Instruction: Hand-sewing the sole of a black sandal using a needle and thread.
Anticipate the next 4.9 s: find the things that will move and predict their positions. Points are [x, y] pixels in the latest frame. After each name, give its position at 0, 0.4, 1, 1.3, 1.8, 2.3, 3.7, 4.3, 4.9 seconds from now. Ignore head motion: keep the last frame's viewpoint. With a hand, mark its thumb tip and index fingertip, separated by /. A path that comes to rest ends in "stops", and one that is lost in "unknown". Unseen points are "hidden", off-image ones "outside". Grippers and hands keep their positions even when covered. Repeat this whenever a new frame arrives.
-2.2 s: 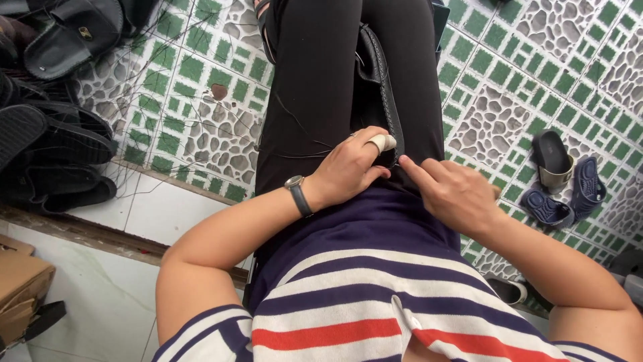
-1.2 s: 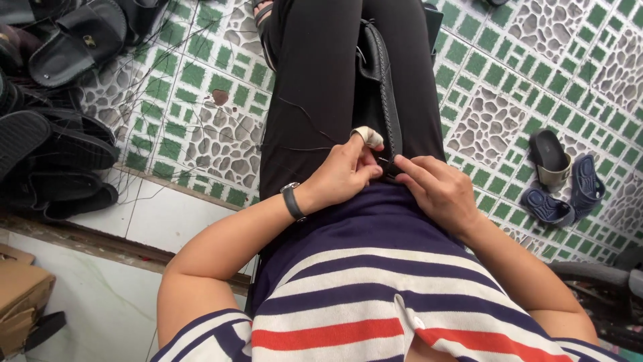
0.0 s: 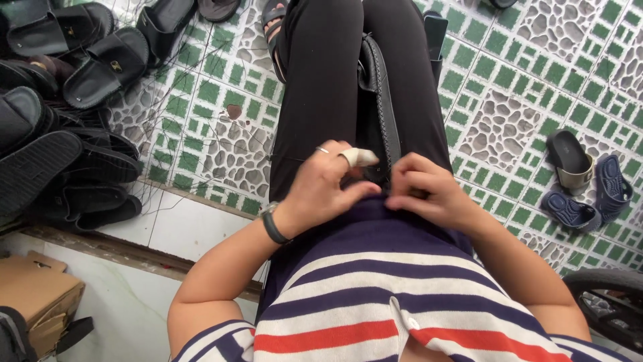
black slide sandal with stitched sole: [380, 111] [379, 108] [366, 99] [371, 102] [376, 103] [370, 102] stops
wooden-handled sewing awl: [414, 192] [412, 194] [408, 197] [407, 198] [428, 174] [393, 164] hidden [408, 166] [397, 165]
black sewing thread: [306, 158] [352, 157] [415, 158] [418, 146] [424, 135] [306, 142] [303, 154] [305, 147] [296, 143]
left hand: [374, 187]/[370, 165] [310, 140]/[315, 98] [387, 160]/[396, 171] [391, 148]/[398, 160] [392, 185]/[386, 163] [366, 162]/[361, 134] [392, 184]/[386, 152] [394, 184]/[385, 155] [392, 184]/[387, 138]
right hand: [400, 201]/[403, 198] [504, 159]/[513, 139] [432, 163]/[423, 128] [408, 173]/[392, 160] [409, 175]/[399, 153] [418, 170]/[393, 156] [406, 170]/[404, 165] [412, 176]/[409, 162] [424, 177]/[404, 158]

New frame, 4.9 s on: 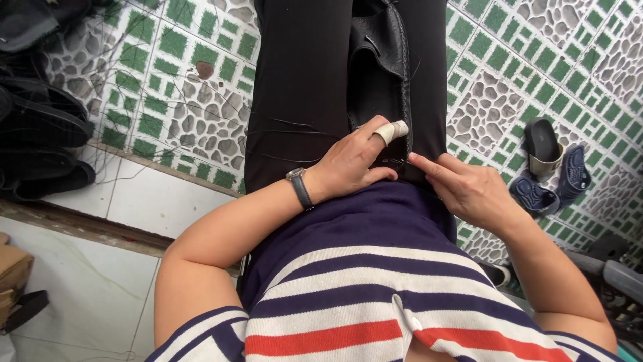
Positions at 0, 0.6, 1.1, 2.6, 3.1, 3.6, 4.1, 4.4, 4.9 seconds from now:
black slide sandal with stitched sole: [382, 88] [378, 79] [376, 79] [410, 169] [380, 138] [397, 176] [413, 179] [424, 116] [556, 63]
wooden-handled sewing awl: [406, 161] [402, 160] [398, 161] [392, 198] [386, 200] [396, 209] [409, 220] [443, 210] [523, 187]
black sewing thread: [296, 129] [296, 126] [295, 127] [304, 219] hidden hidden hidden hidden hidden
left hand: [398, 181]/[398, 131] [398, 182]/[390, 136] [395, 181]/[387, 138] [372, 223]/[380, 213] [363, 202]/[363, 170] [387, 240]/[393, 213] [387, 233]/[403, 203] [398, 207]/[400, 184] [473, 192]/[496, 139]
right hand: [434, 176]/[414, 153] [430, 175]/[407, 154] [420, 172]/[401, 150] [396, 210]/[401, 196] [389, 214]/[394, 201] [405, 227]/[387, 202] [398, 234]/[393, 231] [410, 194]/[408, 191] [489, 185]/[497, 171]

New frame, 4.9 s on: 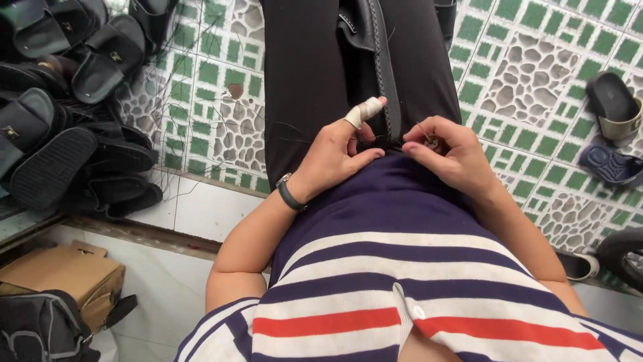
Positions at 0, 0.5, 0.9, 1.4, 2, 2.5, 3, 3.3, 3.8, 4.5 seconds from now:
black slide sandal with stitched sole: [374, 65] [310, 113] [303, 104] [307, 103] [310, 107] stops
wooden-handled sewing awl: [430, 143] [379, 147] [347, 149] [317, 142] [489, 96] [360, 123] [353, 141] [349, 127] stops
black sewing thread: hidden hidden hidden [308, 142] [295, 140] [301, 144] [265, 133] [264, 130] [309, 145] [315, 148]
left hand: [386, 155]/[379, 117] [341, 166]/[338, 153] [319, 164]/[318, 127] [308, 156]/[307, 132] [265, 135]/[262, 138] [305, 148]/[295, 120] [323, 154]/[316, 150] [311, 145]/[304, 151] [281, 143]/[300, 155] [324, 159]/[301, 158]
right hand: [406, 151]/[408, 140] [345, 165]/[348, 172] [334, 162]/[336, 165] [323, 160]/[324, 158] [524, 55]/[526, 55] [351, 130]/[345, 111] [339, 144]/[331, 140] [337, 135]/[330, 137] [342, 146]/[331, 148] [335, 143]/[327, 146]

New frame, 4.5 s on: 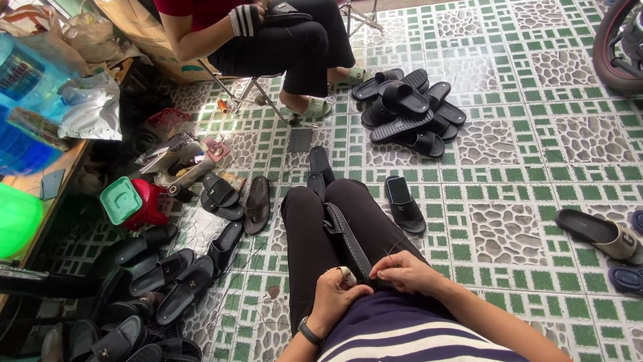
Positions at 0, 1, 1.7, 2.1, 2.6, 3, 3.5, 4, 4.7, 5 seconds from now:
wooden-handled sewing awl: [390, 257] [386, 256] [389, 260] [418, 238] [393, 249] [370, 235] stops
black sewing thread: [362, 281] [367, 278] [359, 271] [314, 274] [304, 289] [295, 286] [295, 286] hidden hidden hidden
left hand: [371, 290]/[349, 291] [370, 282]/[359, 281] [354, 273]/[352, 273] [278, 263]/[272, 263] [227, 281]/[193, 279] [363, 266]/[359, 243] [357, 266]/[357, 249] stops
right hand: [381, 275]/[374, 278] [383, 276]/[374, 278] [380, 272]/[372, 272] [404, 242]/[395, 240] [383, 256]/[373, 240] [365, 249]/[358, 237] stops

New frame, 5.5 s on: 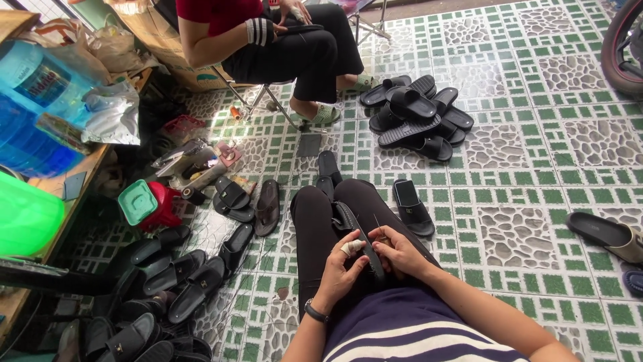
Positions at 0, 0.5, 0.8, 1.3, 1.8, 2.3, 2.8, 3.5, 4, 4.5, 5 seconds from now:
black slide sandal with stitched sole: [360, 239] [361, 235] [361, 236] [362, 241] [363, 239] [365, 239] [365, 240] [366, 240] [367, 238] [368, 224] [365, 235]
wooden-handled sewing awl: [383, 237] [380, 235] [380, 236] [386, 240] [385, 237] [388, 239] [389, 239] [389, 240] [390, 237] [391, 227] [388, 237]
left hand: [366, 259]/[366, 244] [367, 256]/[367, 244] [366, 256]/[367, 244] [365, 257]/[362, 237] [366, 254]/[362, 238] [371, 255]/[369, 239] [372, 256]/[369, 240] [372, 257]/[370, 241] [372, 254]/[370, 237] [374, 243]/[372, 228] [370, 252]/[367, 237]
right hand: [377, 246]/[370, 237] [375, 243]/[368, 237] [375, 242]/[369, 237] [381, 243]/[373, 236] [380, 244]/[374, 237] [383, 244]/[377, 237] [384, 244]/[377, 237] [384, 244]/[378, 238] [384, 242]/[379, 235] [386, 234]/[380, 226] [384, 242]/[378, 235]

